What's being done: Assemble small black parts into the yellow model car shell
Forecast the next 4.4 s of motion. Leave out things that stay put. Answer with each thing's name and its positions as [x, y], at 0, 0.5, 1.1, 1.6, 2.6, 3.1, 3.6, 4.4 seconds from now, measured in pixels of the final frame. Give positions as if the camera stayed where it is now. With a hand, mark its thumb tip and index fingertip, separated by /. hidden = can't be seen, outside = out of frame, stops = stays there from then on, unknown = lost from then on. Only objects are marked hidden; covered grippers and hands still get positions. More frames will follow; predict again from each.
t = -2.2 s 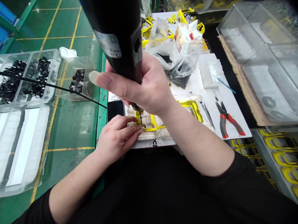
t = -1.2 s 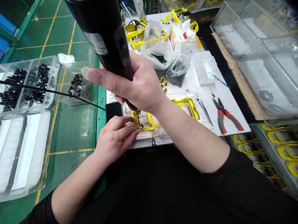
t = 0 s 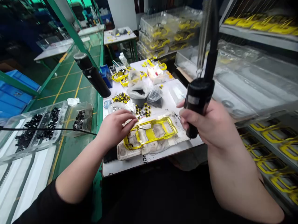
black electric screwdriver: [197, 105] [239, 134] [230, 134] [295, 131] [150, 161] [127, 140] [100, 114] [99, 115]
left hand: [137, 120]/[137, 121] [160, 95]/[155, 92] [155, 97]/[152, 93] [162, 138]/[154, 140] [146, 169]/[140, 165] [137, 162]/[129, 155] [129, 156]/[128, 151] [129, 156]/[129, 151]
right hand: [177, 111]/[179, 108] [217, 138]/[209, 129] [210, 148]/[204, 137] [273, 146]/[233, 128] unknown

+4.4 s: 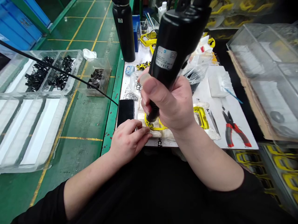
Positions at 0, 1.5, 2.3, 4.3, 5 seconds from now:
black electric screwdriver: [170, 57] [137, 60] [163, 56] outside outside
yellow model car shell: [163, 123] [163, 123] [163, 123] [178, 124] [177, 124]
left hand: [149, 134]/[150, 129] [149, 133]/[149, 127] [148, 133]/[150, 126] [112, 114]/[109, 125] [125, 123]/[121, 136]
right hand: [138, 62]/[144, 86] [119, 91]/[138, 99] [149, 72]/[151, 79] [195, 116]/[192, 109] [189, 126]/[193, 99]

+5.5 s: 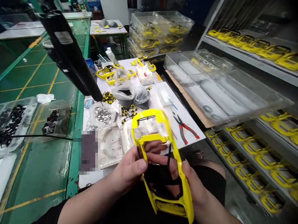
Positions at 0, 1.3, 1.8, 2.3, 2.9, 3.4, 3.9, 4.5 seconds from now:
yellow model car shell: [161, 165] [159, 192] [170, 192] [176, 191] [168, 185] [168, 187] [158, 187] [159, 171]
red-handled pliers: [183, 128] [187, 134] [195, 158] [181, 158] [176, 155] [173, 154] [184, 200] [177, 203]
left hand: [145, 163]/[161, 146] [140, 161]/[157, 139] [162, 180]/[161, 138] [175, 188]/[163, 141] [175, 180]/[161, 145] [177, 181]/[159, 145] outside/[153, 139] [163, 223]/[149, 137]
right hand: [182, 158]/[147, 159] [183, 145]/[187, 131] [192, 161]/[188, 154] [180, 164]/[175, 150] [177, 163]/[173, 155] [173, 161]/[169, 148] [181, 193]/[172, 179] [175, 191]/[166, 170]

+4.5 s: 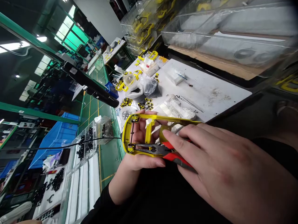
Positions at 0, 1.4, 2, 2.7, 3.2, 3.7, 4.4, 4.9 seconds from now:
yellow model car shell: [158, 136] [154, 133] [158, 132] [160, 129] [160, 130] [161, 130] [162, 130] [162, 127]
red-handled pliers: [168, 151] [181, 94] stops
left hand: [167, 170]/[145, 114] [164, 150]/[152, 122] [161, 138]/[155, 125] [172, 138]/[163, 119] [176, 144]/[161, 120] [177, 141]/[164, 120] [180, 143]/[165, 120] [192, 140]/[164, 93]
right hand: [181, 151]/[167, 135] [163, 130]/[153, 119] [160, 124]/[160, 119] [174, 124]/[171, 124] [166, 128]/[174, 128] [168, 122]/[172, 129] [168, 121]/[175, 130] [147, 130]/[163, 131]

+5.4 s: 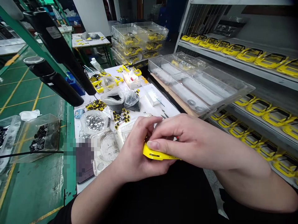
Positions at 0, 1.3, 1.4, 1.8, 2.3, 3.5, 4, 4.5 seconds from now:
yellow model car shell: [157, 152] [148, 143] [149, 143] [150, 145] [150, 144] [158, 146] [174, 142] [217, 158]
left hand: [175, 161]/[163, 122] [159, 165]/[147, 129] [159, 164]/[150, 132] [164, 169]/[152, 140] [159, 152]/[154, 134] [167, 162]/[160, 133] unknown
right hand: [148, 145]/[155, 157] [167, 152]/[151, 136] [171, 150]/[152, 136] [174, 153]/[153, 138] [172, 150]/[154, 136] [183, 151]/[160, 138] [200, 151]/[171, 135] [224, 193]/[214, 161]

